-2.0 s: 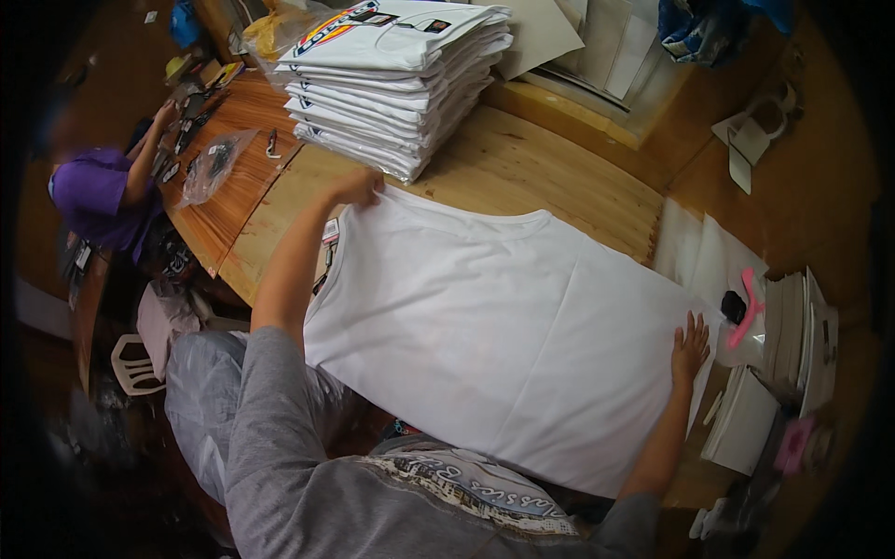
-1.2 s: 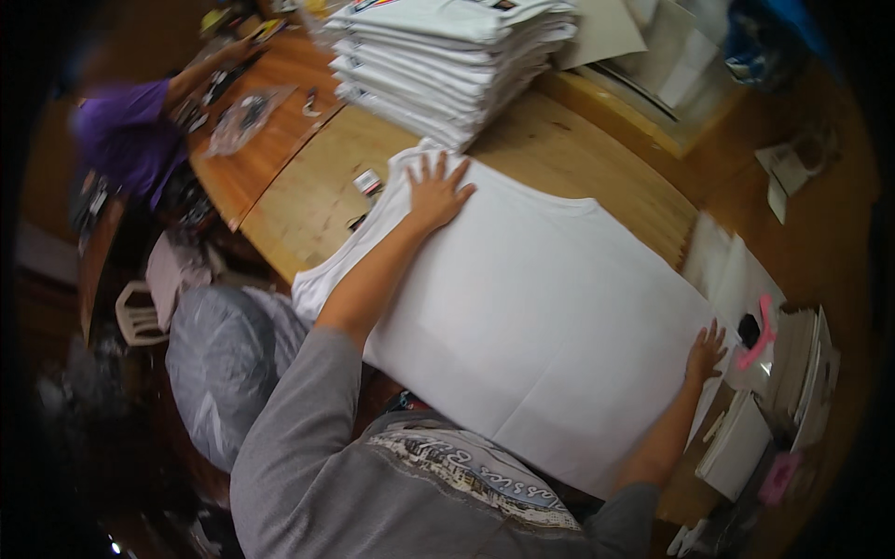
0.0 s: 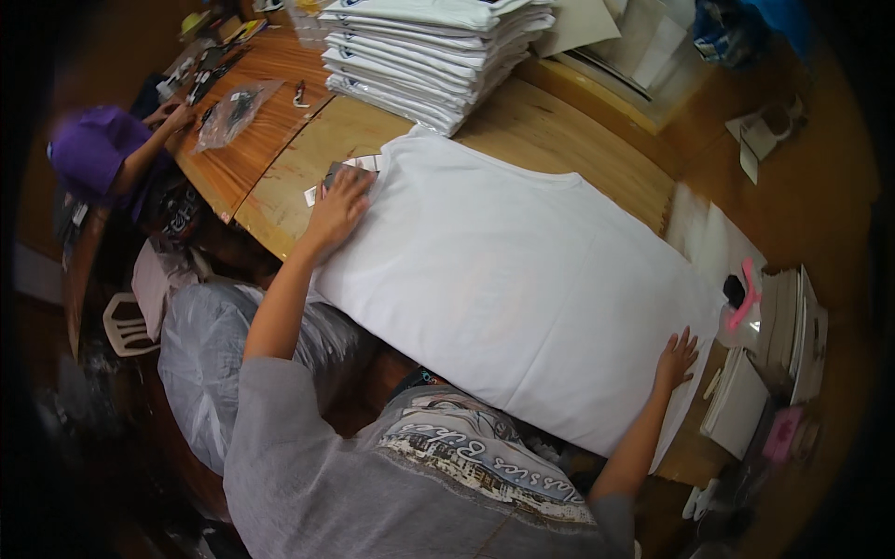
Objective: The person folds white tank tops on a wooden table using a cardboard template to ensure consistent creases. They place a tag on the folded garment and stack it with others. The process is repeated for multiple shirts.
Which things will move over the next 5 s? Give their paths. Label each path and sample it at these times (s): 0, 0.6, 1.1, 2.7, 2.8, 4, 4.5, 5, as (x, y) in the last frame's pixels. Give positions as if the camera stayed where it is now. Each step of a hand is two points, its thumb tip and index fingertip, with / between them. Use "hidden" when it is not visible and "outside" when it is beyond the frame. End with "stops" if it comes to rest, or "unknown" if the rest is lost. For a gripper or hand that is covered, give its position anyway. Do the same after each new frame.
white tank top: (510, 293) (547, 292) (599, 322) hidden hidden (490, 342) stops
tan cardboard sheet: hidden hidden hidden (836, 322) (839, 306) (451, 265) (444, 269) (441, 267)
left hand: (357, 199)/(353, 175) (393, 175)/(395, 151) (414, 175)/(417, 151) unknown

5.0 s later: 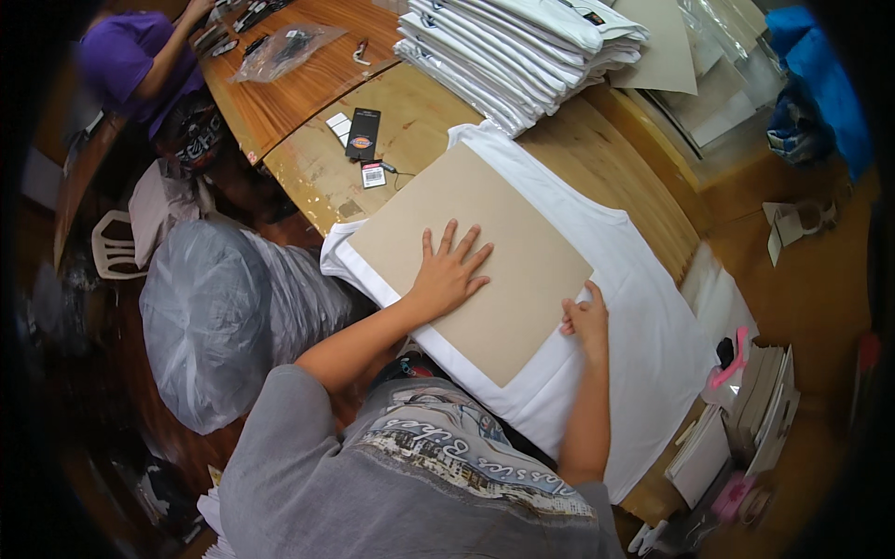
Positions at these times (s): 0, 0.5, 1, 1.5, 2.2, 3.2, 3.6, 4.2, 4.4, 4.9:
white tank top: (566, 356) (607, 336) (599, 364) (599, 380) (574, 370) (547, 360) (547, 360) (559, 363) (565, 361) (565, 354)
tan cardboard sheet: (473, 261) (479, 259) (474, 271) (475, 276) (468, 273) (467, 233) stops
left hand: (485, 280)/(487, 246) (512, 294)/(497, 243) (514, 297)/(531, 296) (514, 314)/(530, 305) (514, 309)/(523, 310) (398, 373)/(403, 378) (414, 378)/(440, 384) (512, 321)/(530, 296) (528, 317)/(547, 303) (547, 291)/(542, 279)
right hand: (575, 296)/(588, 278) (623, 241)/(629, 231) (614, 339)/(606, 334) (664, 465)/(671, 458) (668, 403)/(678, 403) (608, 504)/(614, 499) (567, 496)/(574, 492) (650, 454)/(656, 447) (663, 436)/(677, 431) (665, 425)/(666, 424)

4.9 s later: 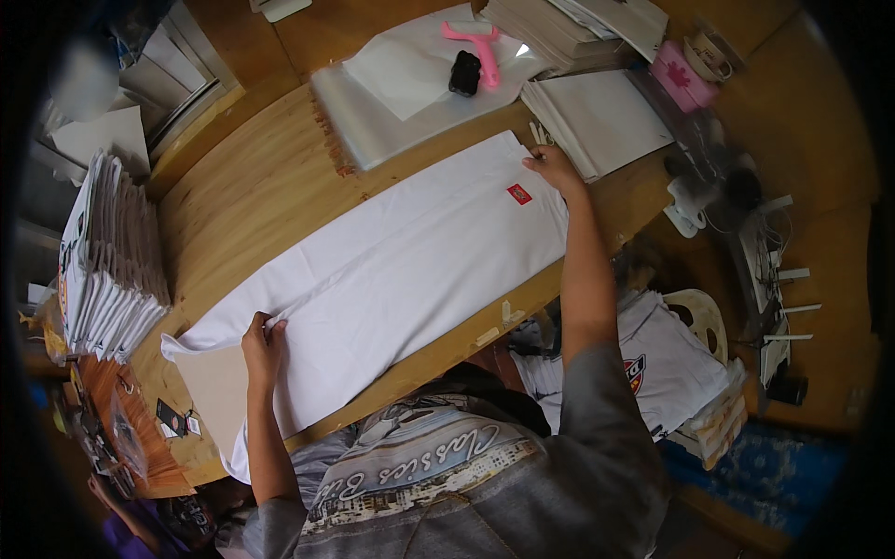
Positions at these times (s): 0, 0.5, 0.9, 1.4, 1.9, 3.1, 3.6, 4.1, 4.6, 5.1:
white tank top: (378, 286) (378, 288) (382, 289) (367, 301) (331, 309) (338, 295) (326, 307) (328, 302) (337, 311) (362, 296)
left hand: (279, 321)/(270, 322) (278, 322)/(270, 324) (283, 320)/(273, 320) (292, 322)/(275, 310) (244, 406)/(238, 394) (211, 442)/(201, 454) (176, 357)/(179, 347) (203, 361)/(188, 350) (241, 342)/(222, 322) (465, 293)/(445, 251)
right hand: (525, 164)/(529, 159) (579, 246)/(572, 200) (581, 239)/(582, 215) (509, 198)/(520, 172) (307, 365)/(283, 336) unknown

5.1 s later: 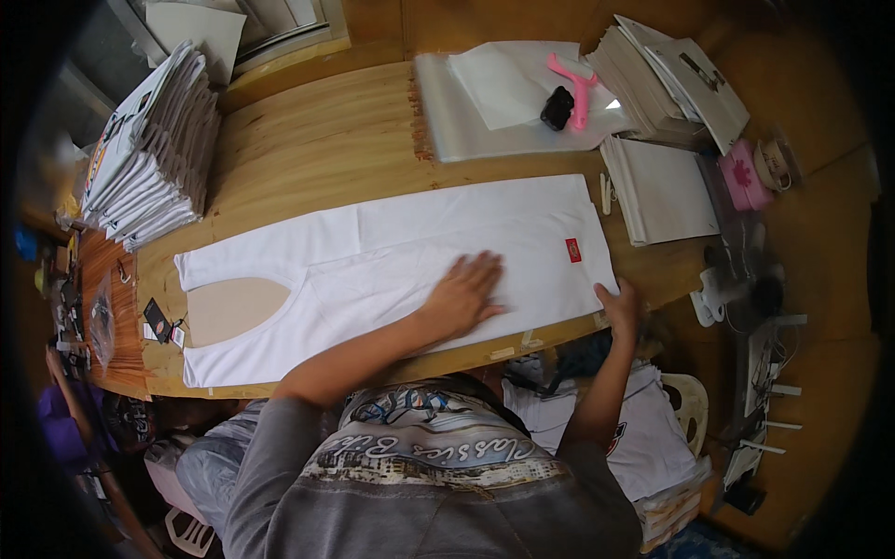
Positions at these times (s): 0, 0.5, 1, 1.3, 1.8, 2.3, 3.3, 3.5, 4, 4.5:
white tank top: (399, 275) (380, 279) (376, 280) (366, 284) (360, 286) (359, 310) (321, 316) (328, 278) (300, 301) (310, 299)
left hand: (499, 307)/(494, 263) (483, 262)/(472, 211) (489, 267)/(483, 220) (536, 297)/(540, 252) (543, 329)/(556, 307) (535, 332)/(546, 306) (264, 362)/(256, 363) (233, 281)/(224, 278) (234, 324)/(232, 311) (283, 351)/(267, 323)
right hand: (595, 284)/(606, 277) (516, 331)/(511, 305) (569, 254)/(556, 243) (488, 200)/(473, 188) (511, 201)/(492, 193) (562, 170)/(554, 167) (272, 229)/(277, 213) (311, 178)/(324, 170) (368, 220)/(356, 220) (367, 292)/(357, 265)

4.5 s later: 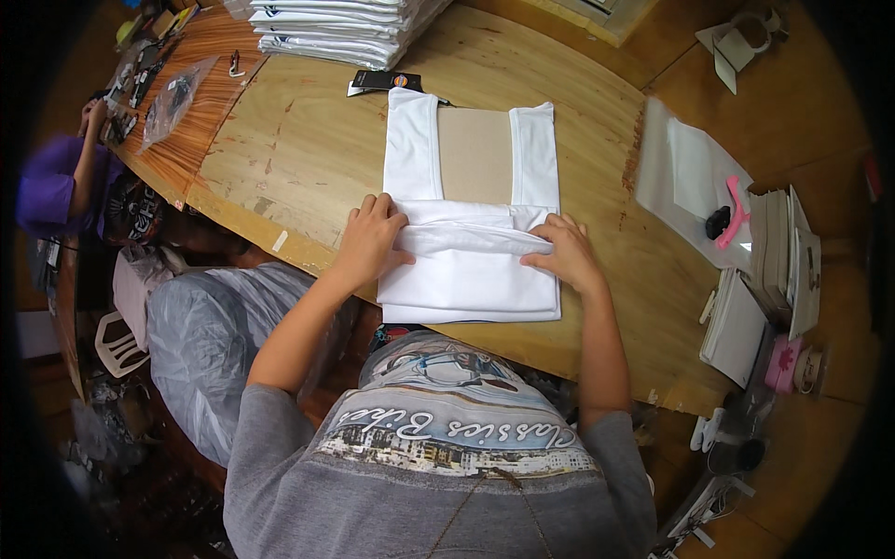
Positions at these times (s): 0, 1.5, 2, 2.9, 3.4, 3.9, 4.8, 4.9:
tan cardboard sheet: (475, 157) (475, 157) (475, 157) (474, 107) (474, 110) hidden hidden hidden
left hand: (402, 259)/(404, 221) (445, 230)/(441, 190) (407, 276)/(435, 245) (395, 131)/(388, 140) (390, 126)/(396, 116) (395, 116)/(394, 114) (446, 138)/(449, 109) (451, 142)/(452, 113)
right hand: (528, 262)/(532, 232) (467, 227)/(487, 190) (497, 293)/(485, 260) (543, 133)/(546, 136) (550, 130)/(545, 124) (555, 124)/(545, 118) (471, 131)/(484, 104) (462, 138)/(473, 110)

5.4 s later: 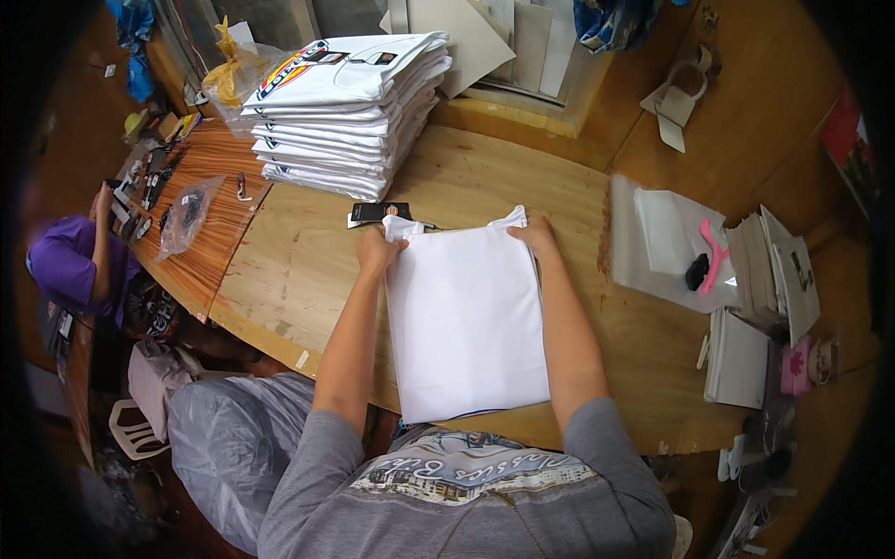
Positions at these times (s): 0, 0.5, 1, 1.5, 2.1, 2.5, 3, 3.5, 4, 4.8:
white tank top: (467, 321) (508, 199) (485, 318) stops
black and white hang tags: (378, 214) (378, 214) (378, 214) (508, 281) (508, 270) (516, 274) (551, 287) (531, 264) (499, 250) (505, 249)
left hand: (406, 245)/(385, 241) (397, 207)/(391, 178) (397, 418)/(419, 407) (485, 402)/(502, 375) (506, 285)/(492, 267) (514, 282)/(507, 267) (512, 311)/(499, 285) (504, 277)/(501, 256) (505, 247)/(473, 232) (502, 267)/(493, 259)
right hand: (507, 234)/(516, 227) (632, 233)/(637, 205) (560, 424)/(544, 411) (531, 299)/(502, 282) (518, 280)/(539, 259) (521, 283)/(531, 265) (556, 289)/(576, 277) (537, 268)/(557, 250) (498, 274)/(507, 245) (504, 265)/(510, 241)

